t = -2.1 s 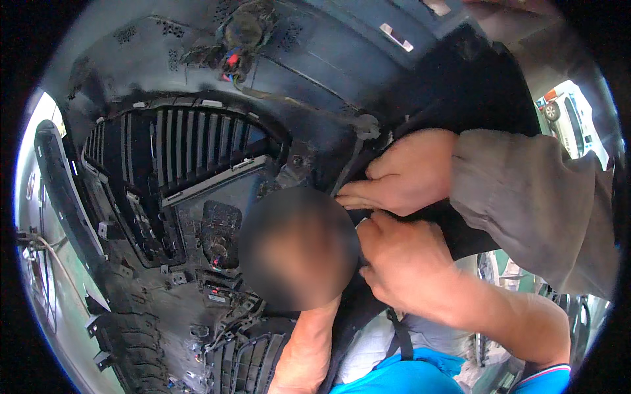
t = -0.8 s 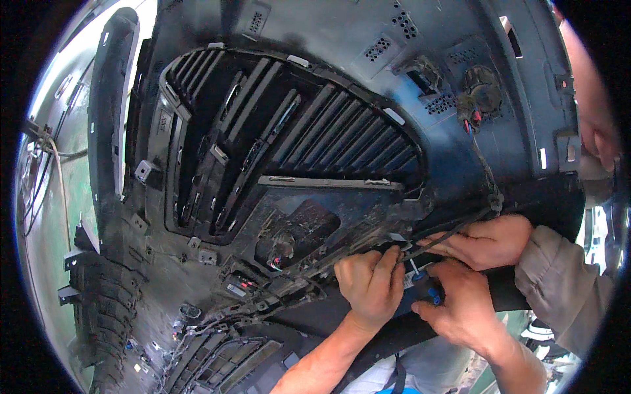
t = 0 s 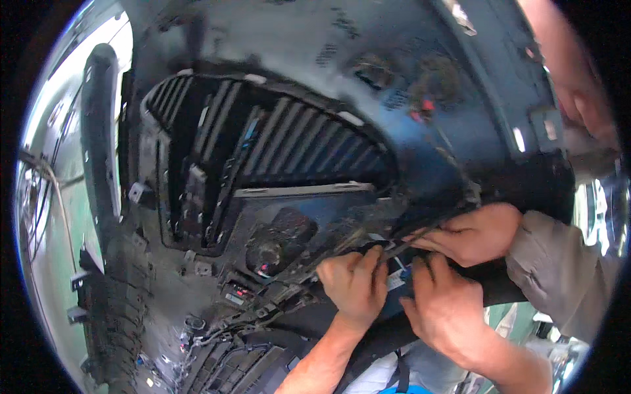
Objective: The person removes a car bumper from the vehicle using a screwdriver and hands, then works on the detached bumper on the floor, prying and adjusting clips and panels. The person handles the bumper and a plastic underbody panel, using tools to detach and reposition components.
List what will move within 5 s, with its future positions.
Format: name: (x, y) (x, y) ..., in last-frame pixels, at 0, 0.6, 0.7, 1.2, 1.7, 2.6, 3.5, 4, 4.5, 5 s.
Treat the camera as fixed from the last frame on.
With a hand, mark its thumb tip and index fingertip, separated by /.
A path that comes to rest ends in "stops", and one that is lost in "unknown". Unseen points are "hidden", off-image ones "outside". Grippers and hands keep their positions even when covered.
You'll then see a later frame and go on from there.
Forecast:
grey car bumper with black trim: (306, 202) (339, 197) (336, 197) (321, 202) (300, 206) (297, 213) (325, 203) (308, 208) (302, 213) (313, 210)
stubby blue screwdriver: (407, 276) (446, 265) (453, 263) (440, 271) (409, 286) (391, 280) (425, 272) (411, 278) (400, 277) (418, 278)
left hand: (378, 260)/(376, 247) (362, 255)/(354, 249) (361, 256)/(353, 249) (365, 256)/(358, 248) (375, 259)/(370, 248) (383, 262)/(378, 247) (365, 256)/(359, 247) (371, 260)/(367, 248) (377, 261)/(373, 249) (369, 259)/(364, 250)
right hand: (411, 306)/(421, 270) (420, 270)/(420, 256) (426, 262)/(422, 249) (414, 287)/(421, 273) (403, 306)/(423, 280) (415, 304)/(428, 266) (406, 293)/(415, 285) (399, 310)/(420, 282) (407, 309)/(422, 274) (409, 315)/(423, 292)

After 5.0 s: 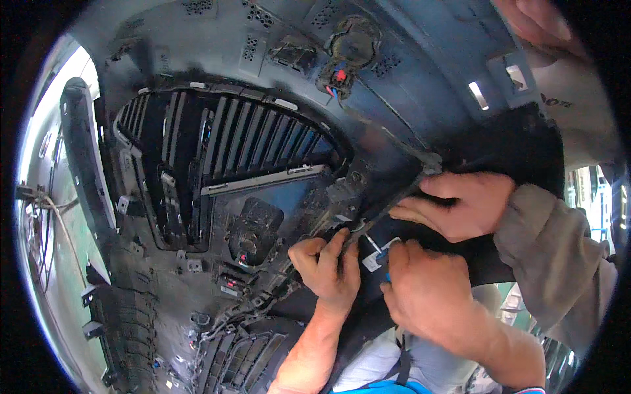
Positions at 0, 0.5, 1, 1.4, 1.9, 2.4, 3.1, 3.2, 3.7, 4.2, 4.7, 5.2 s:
grey car bumper with black trim: (286, 197) (261, 226) (271, 261) (263, 273) (248, 253) (259, 228) (261, 221) (262, 221) (262, 221) (261, 220) (260, 221) (265, 223)
stubby blue screwdriver: (385, 258) (478, 309) (403, 286) (394, 305) (394, 305) (394, 305) hidden hidden hidden hidden hidden hidden
long screwdriver with yellow and black handle: hidden hidden (412, 220) (403, 217) (513, 313) (466, 343) (452, 333) (451, 334) (449, 332) (451, 332) (443, 335) (445, 328)
left hand: (349, 240)/(340, 232) (347, 232)/(337, 228) (339, 227)/(328, 225) (340, 225)/(327, 224) (347, 230)/(334, 228) (352, 230)/(340, 229) (356, 232)/(344, 229) (355, 232)/(344, 229) (355, 230)/(342, 226) (355, 230)/(343, 227) (355, 233)/(338, 224) (356, 228)/(336, 214)
right hand: (394, 296)/(407, 271) (473, 305)/(466, 284) (404, 273)/(401, 262) (409, 227)/(411, 213) (512, 326)/(516, 302) (476, 364)/(478, 345) (456, 359)/(465, 335) (455, 359)/(465, 336) (453, 358)/(464, 335) (455, 357)/(464, 336) (447, 356)/(444, 339) (445, 357)/(454, 319)

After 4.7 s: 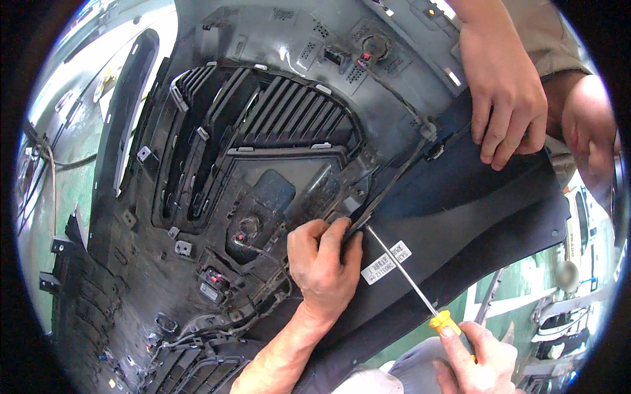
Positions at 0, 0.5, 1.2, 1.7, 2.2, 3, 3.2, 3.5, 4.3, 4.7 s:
left hand: (354, 236)/(343, 218) (355, 233)/(342, 209) (353, 233)/(339, 210) (353, 235)/(340, 212) (352, 235)/(333, 196) (351, 236)/(334, 197) (350, 237)/(335, 199) (349, 235)/(333, 199) stops
right hand: (449, 359)/(446, 328) (447, 359)/(452, 314) (449, 358)/(441, 324) (445, 370)/(451, 323) (460, 356)/(444, 330) (456, 363)/(447, 326) (459, 363)/(458, 318) (459, 359)/(450, 330) (448, 359)/(446, 322) (454, 361)/(458, 314)

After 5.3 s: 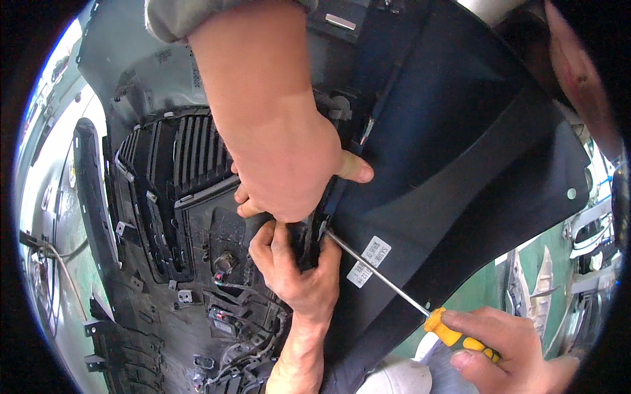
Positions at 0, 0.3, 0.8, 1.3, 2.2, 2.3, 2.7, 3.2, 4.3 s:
grey car bumper with black trim: (237, 236) (236, 238) (235, 238) (234, 236) (233, 239) (232, 240) (233, 240) (233, 238) (232, 216)
long screwdriver with yellow and black handle: (443, 325) (442, 325) (441, 328) (441, 327) (440, 324) (437, 325) (441, 322) (438, 322) (483, 285)
left hand: (319, 237)/(283, 211) (318, 238)/(282, 212) (318, 237)/(283, 211) (318, 236)/(281, 211) (319, 236)/(283, 212) (318, 236)/(282, 211) (319, 236)/(281, 211) (317, 234)/(280, 210) (292, 249)/(261, 220)
right hand: (455, 364)/(441, 321) (454, 361)/(438, 331) (453, 364)/(440, 324) (457, 361)/(443, 321) (441, 365)/(440, 327) (447, 362)/(440, 324) (458, 356)/(429, 328) (456, 359)/(438, 318) (493, 296)/(482, 279)

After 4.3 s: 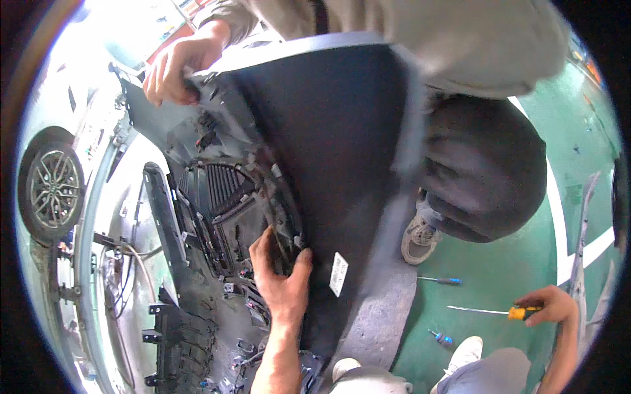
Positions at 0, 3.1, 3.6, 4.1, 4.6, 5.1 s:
grey car bumper with black trim: (251, 231) (109, 351) (111, 336) (132, 329) (134, 327) (245, 346)
long screwdriver with yellow and black handle: (517, 313) (497, 283) stops
left hand: (301, 259)/(274, 234) outside outside outside (383, 371)/(334, 362) outside/(385, 370)

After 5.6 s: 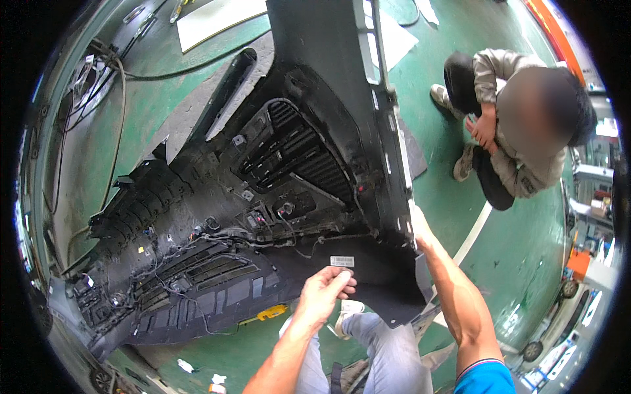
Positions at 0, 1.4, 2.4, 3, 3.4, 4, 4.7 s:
grey car bumper with black trim: (256, 217) (248, 224) (166, 247) stops
left hand: (348, 273)/(351, 273) (380, 241)/(376, 242) (372, 338)/(354, 331) (366, 335)/(355, 331) (364, 333)/(355, 330) (362, 332)/(350, 331) (364, 336)/(355, 333)
right hand: (392, 205)/(385, 209) (388, 232)/(383, 225) (440, 276)/(443, 262) (450, 277)/(452, 261) (444, 279)/(446, 262) (437, 269)/(437, 252) (440, 289)/(441, 276)

